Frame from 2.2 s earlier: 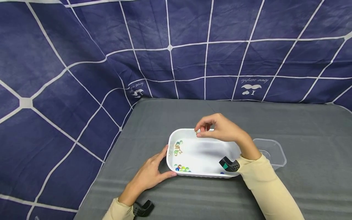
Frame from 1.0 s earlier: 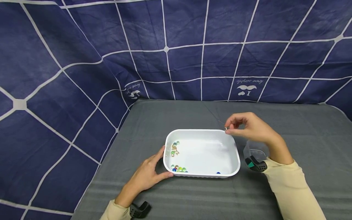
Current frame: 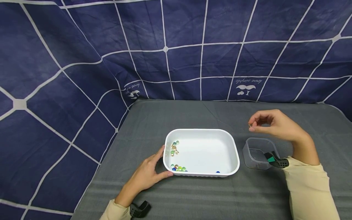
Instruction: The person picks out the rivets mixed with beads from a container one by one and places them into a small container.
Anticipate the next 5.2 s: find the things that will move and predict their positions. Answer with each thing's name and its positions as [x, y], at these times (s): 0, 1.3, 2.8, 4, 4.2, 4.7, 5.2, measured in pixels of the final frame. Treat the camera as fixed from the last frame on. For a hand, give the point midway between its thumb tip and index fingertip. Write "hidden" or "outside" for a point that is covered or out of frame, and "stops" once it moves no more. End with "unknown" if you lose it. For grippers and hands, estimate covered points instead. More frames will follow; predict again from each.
small gold rivet: [250, 125] [257, 165] stops
right hand: [251, 129] [274, 130] [246, 130] [221, 129] [216, 128] [206, 128] [199, 128]

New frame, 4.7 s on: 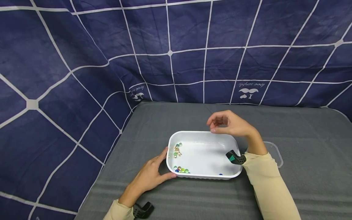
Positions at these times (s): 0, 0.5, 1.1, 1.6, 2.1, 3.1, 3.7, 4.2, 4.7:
right hand: [209, 130] [202, 130] [191, 130] [185, 134] [180, 141] [179, 150] [178, 157] stops

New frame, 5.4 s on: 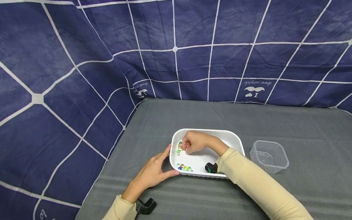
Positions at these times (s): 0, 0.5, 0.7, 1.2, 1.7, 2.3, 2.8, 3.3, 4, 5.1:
small gold rivet: [185, 150] [184, 150] [185, 149] [185, 147] [185, 145] [187, 140] [188, 138] [190, 137] [201, 136] [222, 128]
right hand: [185, 153] [185, 151] [185, 151] [185, 149] [185, 148] [186, 145] [186, 142] [189, 141] [200, 140] [221, 131]

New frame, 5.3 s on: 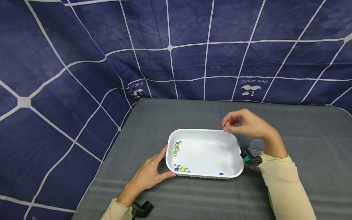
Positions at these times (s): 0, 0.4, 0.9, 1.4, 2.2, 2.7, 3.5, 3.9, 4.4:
small gold rivet: [224, 126] [237, 124] [250, 124] [265, 123] [284, 123] [266, 155] stops
right hand: [223, 129] [237, 128] [251, 128] [267, 127] [286, 126] [289, 126] [261, 126] [247, 127] [232, 125]

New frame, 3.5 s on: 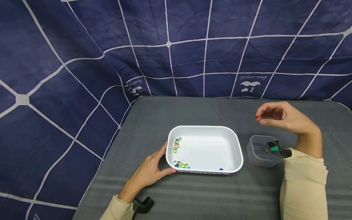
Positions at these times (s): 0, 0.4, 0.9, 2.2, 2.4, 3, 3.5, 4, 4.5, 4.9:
right hand: [260, 122] [247, 122] [232, 121] [213, 121] [211, 122] [207, 122] [203, 119] [196, 117] [186, 119] [182, 124]

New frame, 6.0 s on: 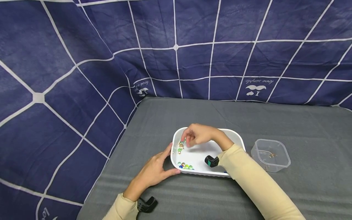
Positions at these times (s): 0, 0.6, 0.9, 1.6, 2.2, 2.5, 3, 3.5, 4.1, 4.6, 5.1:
small gold rivet: hidden hidden [182, 148] [182, 148] [182, 148] [183, 147] [183, 145] [184, 140] [190, 135] [198, 132] [206, 131]
right hand: [184, 146] [183, 149] [182, 150] [181, 151] [182, 150] [182, 150] [183, 148] [184, 144] [189, 139] [198, 136] [206, 134]

